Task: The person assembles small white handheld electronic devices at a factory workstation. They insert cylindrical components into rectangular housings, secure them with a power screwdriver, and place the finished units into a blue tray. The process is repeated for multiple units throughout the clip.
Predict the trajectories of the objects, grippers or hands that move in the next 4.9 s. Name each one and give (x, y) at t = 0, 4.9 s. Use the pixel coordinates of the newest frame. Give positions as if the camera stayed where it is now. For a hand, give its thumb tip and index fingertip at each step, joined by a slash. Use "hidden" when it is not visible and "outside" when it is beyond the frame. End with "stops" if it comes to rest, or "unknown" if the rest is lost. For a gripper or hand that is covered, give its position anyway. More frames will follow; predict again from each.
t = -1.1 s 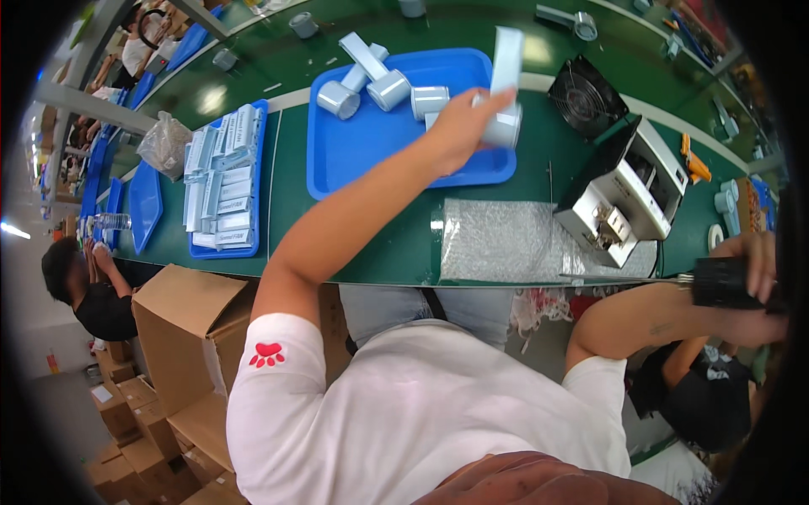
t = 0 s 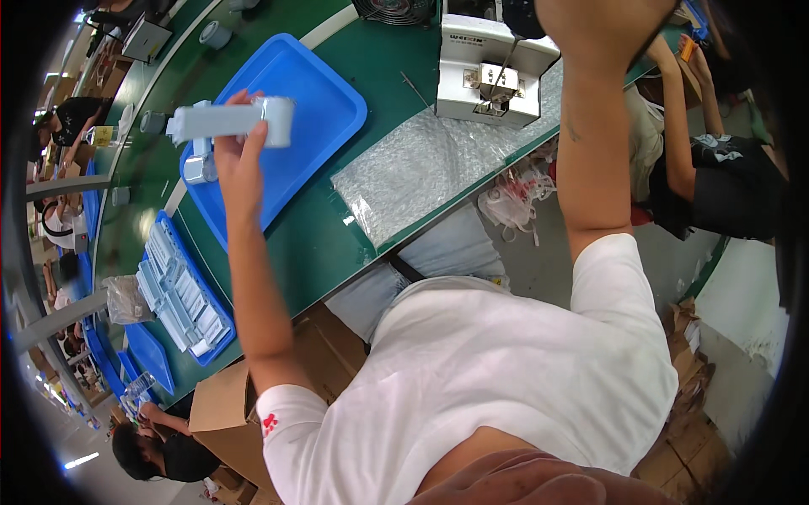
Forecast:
pale blue handheld fan body: (238, 121) (435, 154)
left hand: (266, 124)/(252, 96) (438, 170)/(414, 152)

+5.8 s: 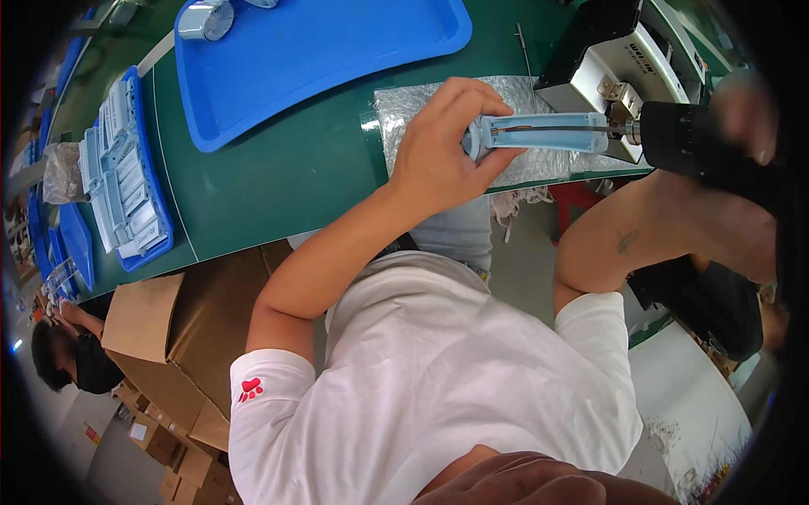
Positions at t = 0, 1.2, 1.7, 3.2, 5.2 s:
black power screwdriver: (702, 141) (771, 222) (753, 197) (737, 124) (715, 102)
pale blue handheld fan body: outside outside outside (519, 125) (513, 120)

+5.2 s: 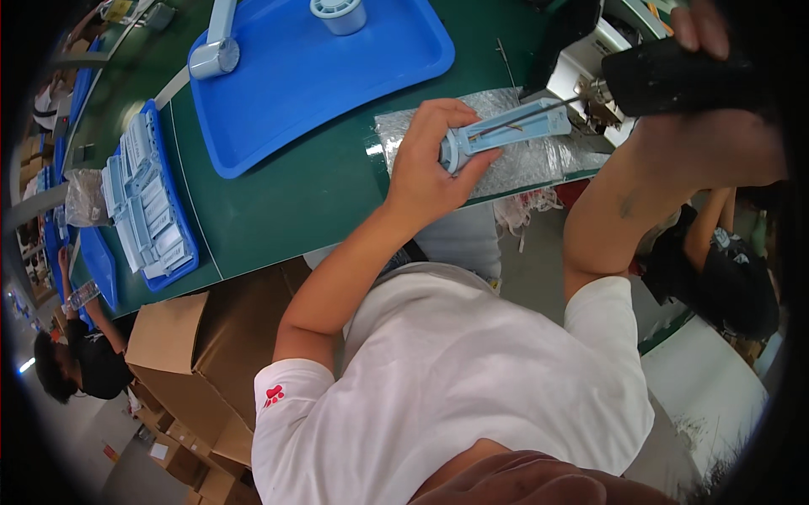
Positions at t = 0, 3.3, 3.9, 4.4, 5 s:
black power screwdriver: (676, 78) hidden (730, 102) (719, 137) (671, 97)
pale blue handheld fan body: (499, 131) (504, 140) (485, 121) (492, 125) (505, 133)

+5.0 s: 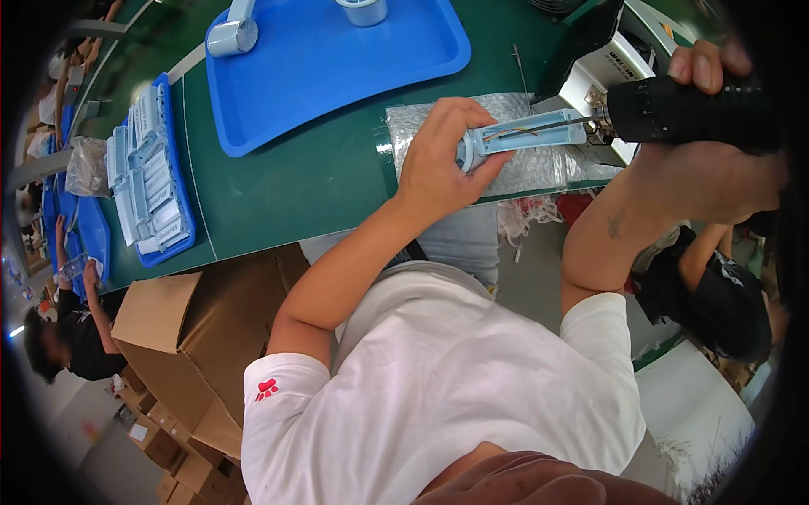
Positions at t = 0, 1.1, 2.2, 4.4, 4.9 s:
black power screwdriver: (680, 111) (766, 224) (731, 122) (715, 175) (697, 142)
pale blue handheld fan body: (516, 135) outside hidden hidden hidden
pale blue handheld fan body: (235, 27) (235, 27) (244, 16) (497, 125) (493, 130)
left hand: (502, 154)/(490, 123) outside (277, 33)/(247, 28) (495, 156)/(477, 126) (489, 157)/(471, 128)

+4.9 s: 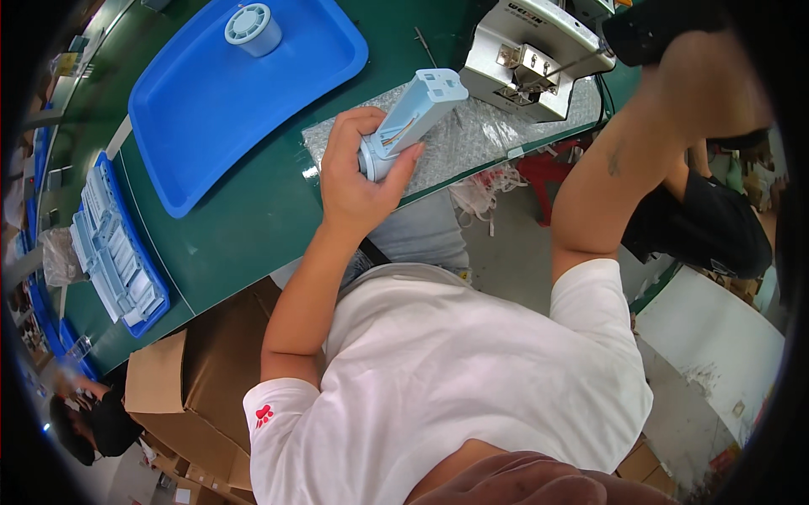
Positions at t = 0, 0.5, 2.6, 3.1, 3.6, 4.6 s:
black power screwdriver: (623, 69) (593, 43) (658, 45) (628, 67) (617, 63) hidden
pale blue handheld fan body: (407, 122) (429, 129) (419, 133) (454, 133) (464, 131) (274, 129)
left hand: (415, 150)/(387, 127) (424, 153)/(401, 127) (420, 153)/(396, 130) (430, 155)/(407, 130) (434, 154)/(406, 130) (283, 152)/(272, 138)

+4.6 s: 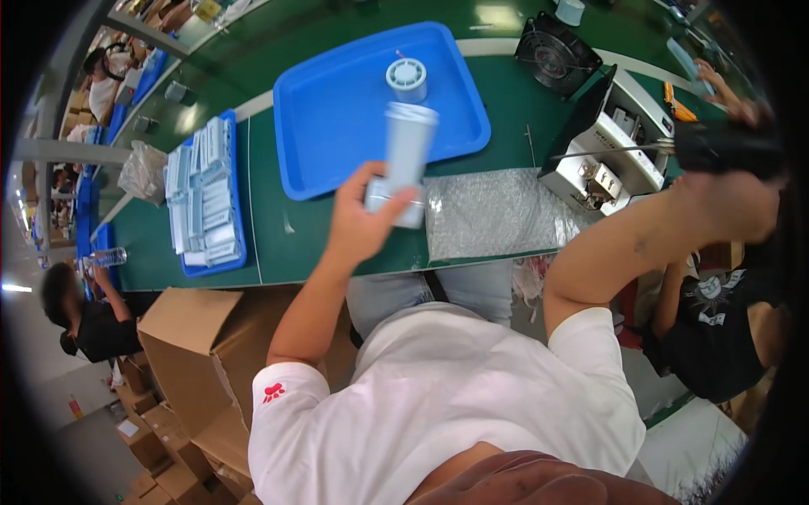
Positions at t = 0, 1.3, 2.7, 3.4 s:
pale blue handheld fan body: (403, 167) outside hidden hidden
round fan head with wire: (407, 80) (414, 84) (304, 147) (304, 147)
round fan head with wire: hidden outside (81, 195) (174, 90)
pale blue rectangular handle cover: hidden hidden (204, 216) outside
left hand: (413, 189)/(404, 174) outside (88, 192)/(63, 202) (225, 69)/(167, 47)

